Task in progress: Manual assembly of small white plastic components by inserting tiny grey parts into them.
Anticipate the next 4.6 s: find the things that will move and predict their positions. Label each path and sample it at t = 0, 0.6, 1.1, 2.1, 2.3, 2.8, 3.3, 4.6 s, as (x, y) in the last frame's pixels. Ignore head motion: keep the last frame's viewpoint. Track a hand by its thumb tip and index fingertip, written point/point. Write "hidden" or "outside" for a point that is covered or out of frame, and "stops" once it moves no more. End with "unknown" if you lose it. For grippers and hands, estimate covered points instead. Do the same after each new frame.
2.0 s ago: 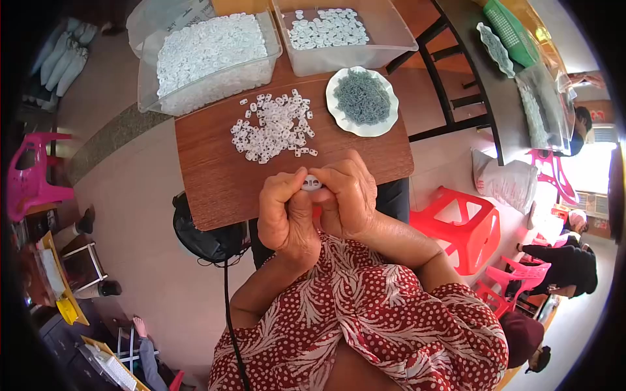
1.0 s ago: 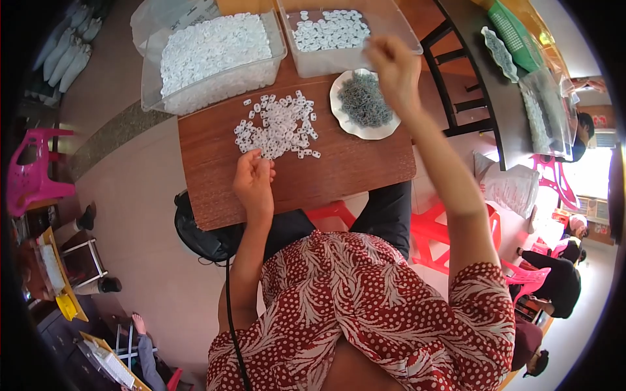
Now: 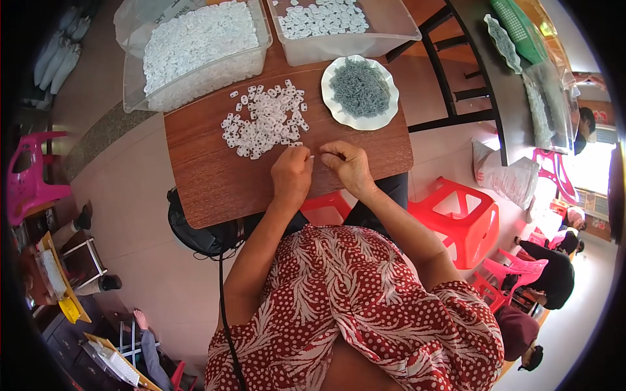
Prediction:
small white plastic insert: (310, 157) hidden hidden (308, 214) (310, 221) (303, 217) (302, 210) (268, 175)
left hand: (308, 159)/(307, 155) (286, 159)/(286, 158) (279, 163)/(279, 163) (306, 181)/(307, 178) (307, 185)/(309, 184) (303, 184)/(305, 185) (303, 181)/(307, 181) (274, 167)/(277, 166)
right hand: (326, 157)/(325, 152) (312, 149)/(313, 145) (307, 134)/(308, 132) (319, 185)/(316, 176) (321, 190)/(318, 178) (313, 190)/(310, 181) (315, 177)/(313, 174) (334, 139)/(332, 132)

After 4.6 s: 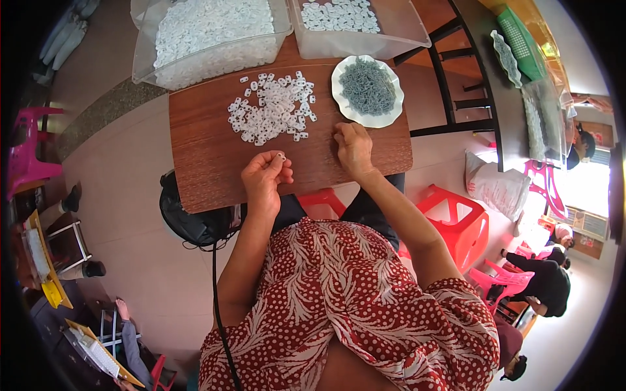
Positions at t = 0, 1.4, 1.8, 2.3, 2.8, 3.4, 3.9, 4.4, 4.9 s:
small white plastic insert: (281, 156) (295, 157) (311, 163) (327, 170) (330, 174) (330, 175) (322, 171) (319, 167) (293, 157)
tiny grey spring: hidden (313, 142) (322, 152) (337, 169) (338, 180) (336, 177) (329, 173) (324, 168) (297, 156)
left hand: (279, 154)/(281, 155) (292, 154)/(294, 154) (308, 161)/(310, 160) (323, 171)/(327, 166) (327, 175)/(330, 170) (331, 178)/(330, 172) (323, 174)/(324, 169) (320, 170)/(321, 166) (294, 158)/(295, 156)
right hand: (339, 133)/(338, 126) (315, 147)/(317, 145) (329, 160)/(325, 143) (344, 168)/(343, 159) (344, 184)/(345, 165) (342, 180)/(344, 168) (337, 176)/(338, 166) (332, 166)/(332, 165) (305, 160)/(306, 155)

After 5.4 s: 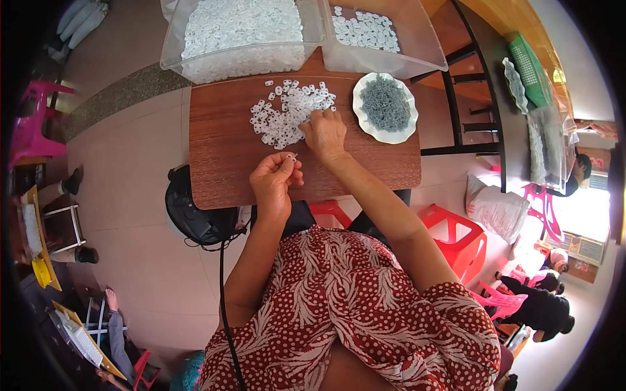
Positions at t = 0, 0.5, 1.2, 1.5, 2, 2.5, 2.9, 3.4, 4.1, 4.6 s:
small white plastic insert: (292, 157) (297, 156) (305, 153) (305, 144) (313, 146) (323, 157) (323, 161) (325, 165) (331, 172) (330, 171)
tiny grey spring: (296, 154) (301, 153) (309, 151) (313, 152) (320, 154) (328, 157) (329, 161) (331, 164) (336, 169) (334, 169)
white oval plastic shell: hidden (321, 123) (325, 131) (329, 128) (327, 146) (337, 160) (346, 160) (340, 166) (343, 163) (338, 161)
left hand: (290, 156)/(292, 156) (295, 155)/(296, 154) (303, 152)/(305, 152) (303, 143)/(305, 143) (311, 144)/(312, 143) (322, 157)/(323, 156) (322, 161)/(324, 160) (325, 164)/(326, 163) (332, 172)/(333, 167) (332, 172)/(332, 167)
right hand: (304, 126)/(314, 121) (317, 127)/(319, 125) (330, 133)/(327, 126) (329, 134)/(327, 124) (332, 148)/(332, 135) (344, 165)/(343, 153) (348, 161)/(347, 154) (345, 169)/(344, 161) (351, 162)/(347, 159) (347, 159)/(343, 158)

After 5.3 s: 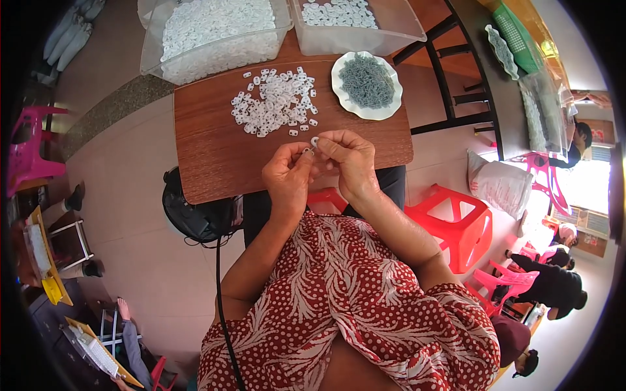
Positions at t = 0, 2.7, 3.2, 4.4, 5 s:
white oval plastic shell: (315, 142) (314, 148) (309, 151) (311, 155) (307, 151)
left hand: (309, 151)/(310, 148) (306, 151)/(309, 138) (302, 155)/(303, 140) (297, 162)/(304, 148) (295, 153)/(301, 144)
right hand: (322, 139)/(320, 138) (317, 161)/(320, 138) (313, 166)/(317, 142) (308, 164)/(318, 144) (305, 155)/(313, 140)

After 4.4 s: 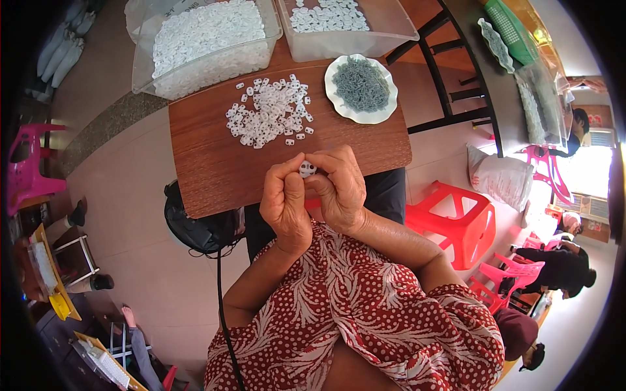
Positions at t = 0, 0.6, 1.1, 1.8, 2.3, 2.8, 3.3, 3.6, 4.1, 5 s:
white oval plastic shell: (307, 167) (303, 164) (314, 135) hidden hidden hidden hidden hidden hidden hidden
small white plastic insert: (300, 136) (300, 136) (300, 136) hidden hidden hidden hidden hidden hidden (299, 154)
left hand: (294, 175)/(299, 161) (291, 167)/(296, 156) (289, 151)/(291, 140) (298, 140)/(300, 137) (299, 148)/(298, 144) (299, 149)/(298, 146) (299, 148)/(298, 145) (298, 150)/(298, 147) (300, 150)/(300, 149) (295, 153)/(298, 151)
right hand: (305, 177)/(313, 156) (301, 168)/(308, 152) (317, 141)/(319, 132) (347, 61)/(346, 52) (352, 111)/(352, 104) (340, 117)/(342, 114) (343, 119)/(348, 113) (343, 123)/(352, 108) (348, 120)/(350, 112) (318, 158)/(317, 152)

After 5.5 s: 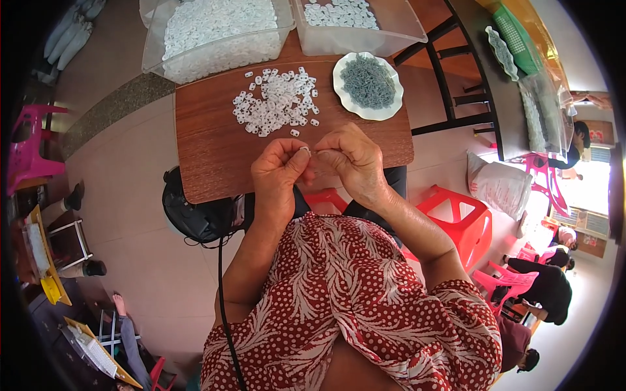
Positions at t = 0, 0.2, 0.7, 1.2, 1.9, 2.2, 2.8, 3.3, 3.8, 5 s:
small white plastic insert: (305, 150) (305, 149) (307, 151) (302, 151) (295, 151) (284, 145) (278, 146) (279, 138) (297, 139) (308, 148)
tiny grey spring: (313, 152) (313, 152) (313, 152) (307, 151) (298, 150) (288, 142) (280, 142) (282, 134) (300, 135) (313, 144)
white oval plastic shell: hidden hidden hidden hidden hidden hidden hidden (294, 98) (311, 130) (323, 139)
left hand: (305, 151)/(305, 146) (306, 150)/(307, 147) (308, 151)/(309, 148) (303, 155)/(303, 151) (295, 151)/(298, 149) (279, 143)/(284, 142) (273, 144)/(276, 143) (274, 137)/(278, 138) (292, 137)/(295, 136) (304, 146)/(307, 144)
right hand: (323, 155)/(322, 149) (322, 153)/(321, 149) (320, 153)/(322, 148) (316, 151)/(313, 148) (307, 154)/(305, 147) (307, 122)/(304, 111) (299, 100)/(288, 93) (302, 97)/(294, 91) (314, 131)/(309, 118) (333, 141)/(329, 129)

